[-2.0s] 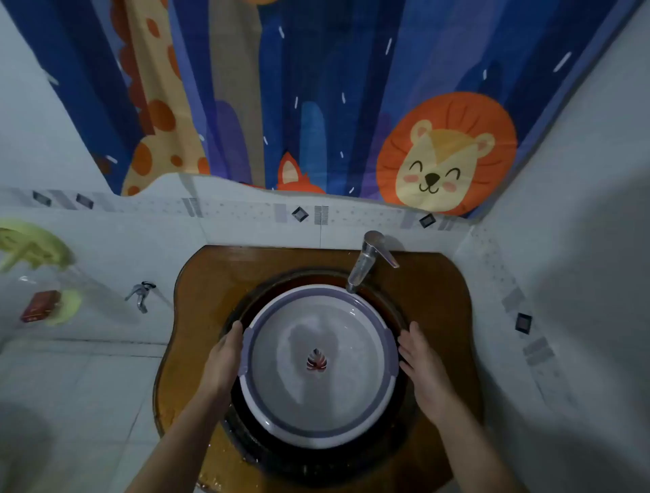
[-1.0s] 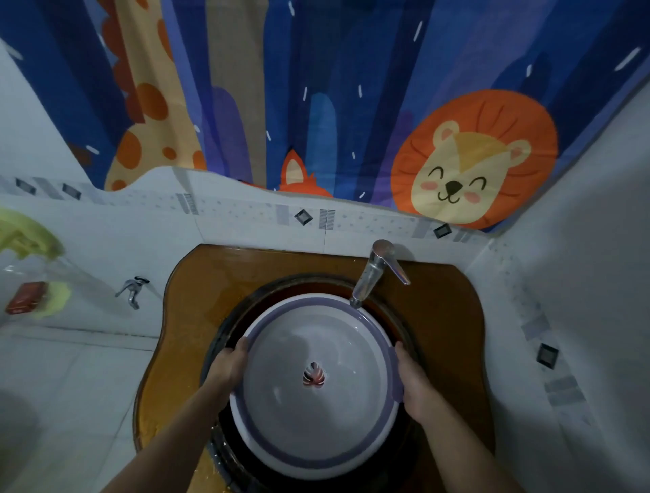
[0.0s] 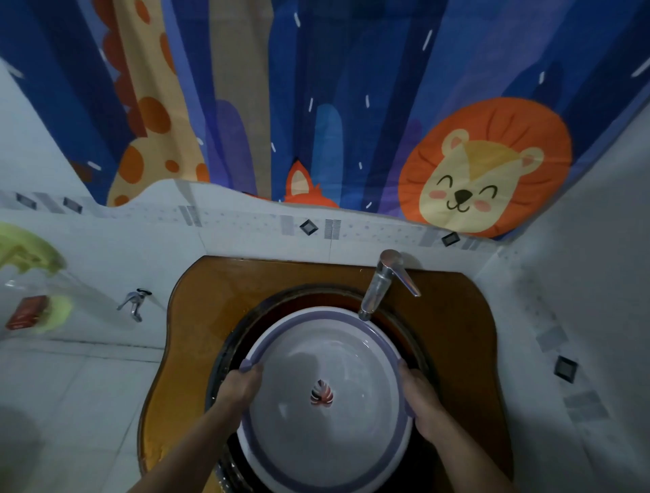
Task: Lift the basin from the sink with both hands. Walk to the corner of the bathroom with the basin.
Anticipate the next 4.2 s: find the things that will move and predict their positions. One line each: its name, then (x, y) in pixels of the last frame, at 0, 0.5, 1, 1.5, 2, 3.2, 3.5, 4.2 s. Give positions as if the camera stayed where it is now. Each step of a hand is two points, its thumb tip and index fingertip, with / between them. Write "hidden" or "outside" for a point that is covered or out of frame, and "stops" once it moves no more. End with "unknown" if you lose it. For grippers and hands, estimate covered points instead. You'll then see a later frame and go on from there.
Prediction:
white plastic basin with purple rim: (324, 401) (326, 402) (319, 408) (306, 420) (285, 427) (185, 465) outside outside
left hand: (259, 368)/(266, 388) (245, 371)/(248, 398) (232, 364)/(234, 391) (212, 367)/(224, 395) (180, 375)/(197, 400) (15, 448)/(48, 466) outside outside
right hand: (402, 362)/(391, 376) (405, 354)/(400, 364) (399, 355)/(387, 367) (389, 357)/(375, 372) (371, 352)/(358, 364) (284, 331)/(278, 348) (234, 346)/(234, 371) (56, 464)/outside

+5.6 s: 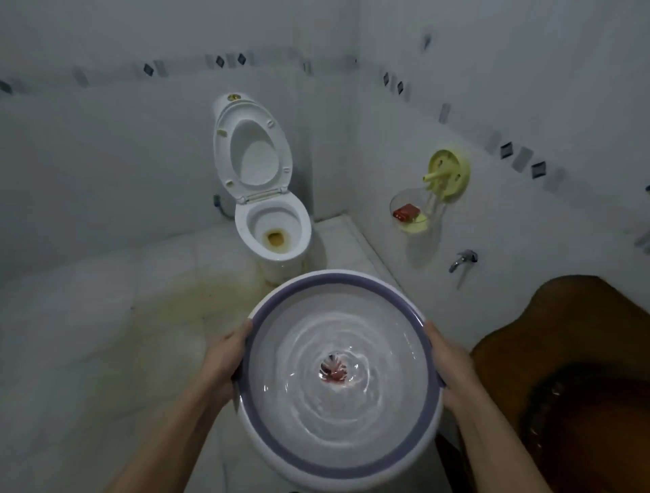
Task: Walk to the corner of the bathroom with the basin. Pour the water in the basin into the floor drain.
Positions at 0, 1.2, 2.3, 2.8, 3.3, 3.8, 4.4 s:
white plastic basin with purple rim: (339, 378) (342, 399) (322, 410) (321, 414) stops
left hand: (252, 320)/(262, 332) (302, 369)/(307, 374) (287, 386)/(293, 397) stops
right hand: (422, 320)/(408, 338) (383, 376)/(377, 385) (362, 395)/(355, 404) (364, 400)/(356, 410) (364, 404)/(357, 413) (362, 408)/(357, 418) (362, 407)/(357, 420)

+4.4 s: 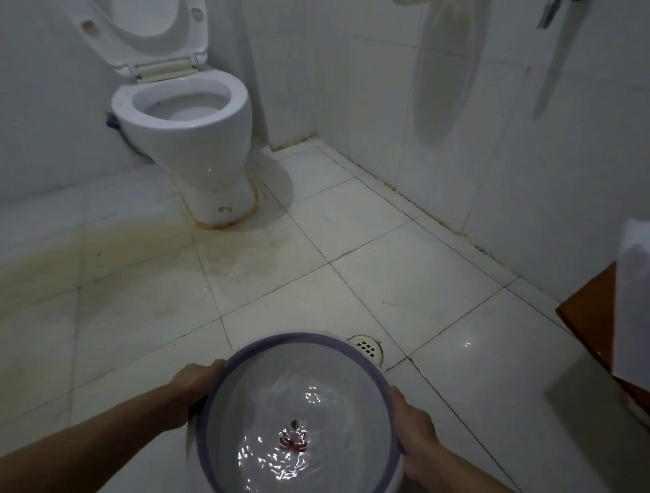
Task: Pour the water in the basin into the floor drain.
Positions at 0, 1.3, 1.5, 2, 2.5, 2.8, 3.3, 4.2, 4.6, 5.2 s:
white plastic basin with purple rim: (296, 428) (299, 425) (300, 425) (298, 427) (299, 428) (300, 429) (300, 435) stops
right hand: (389, 386)/(383, 417) (399, 395)/(399, 426) (401, 400)/(397, 425) (398, 396)/(397, 429) (394, 396)/(386, 430) (395, 394)/(385, 427) (401, 399)/(394, 428) stops

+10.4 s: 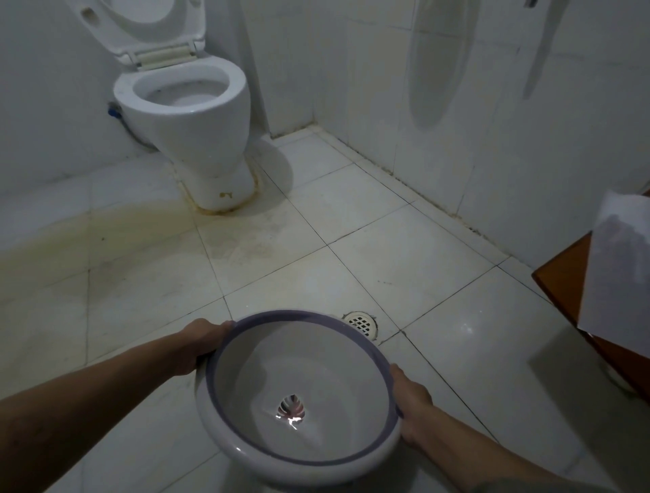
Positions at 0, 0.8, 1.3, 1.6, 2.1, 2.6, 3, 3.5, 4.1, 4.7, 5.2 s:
left hand: (235, 323)/(228, 349) (239, 322)/(229, 348) (238, 320)/(229, 348) (240, 321)/(228, 345) (242, 318)/(231, 343) (241, 317)/(232, 341) (241, 318)/(234, 341) (240, 316)/(231, 339) (243, 314)/(234, 334) (244, 312)/(232, 330) (244, 312)/(232, 328)

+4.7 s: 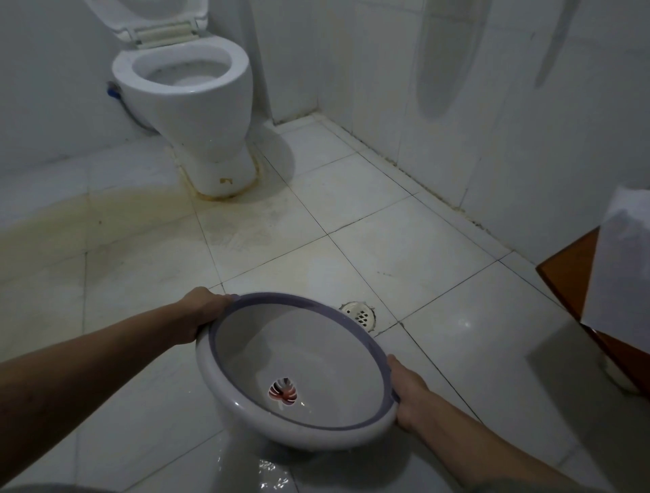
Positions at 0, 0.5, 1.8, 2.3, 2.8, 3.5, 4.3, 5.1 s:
white plastic basin with purple rim: (297, 374) (296, 374) (296, 362) (298, 358) (299, 356) (301, 351) (298, 342) (301, 322)
left hand: (241, 298)/(229, 316) (241, 298)/(229, 314) (243, 286)/(233, 299) (243, 282)/(233, 293) (242, 283)/(234, 289) (247, 275)/(239, 280) (251, 267)/(250, 270) (267, 235)/(270, 242)
right hand: (384, 359)/(371, 376) (382, 360)/(369, 375) (377, 361)/(365, 367) (375, 361)/(366, 363) (372, 359)/(363, 365) (380, 355)/(361, 361) (379, 353)/(359, 359) (377, 346)/(358, 351)

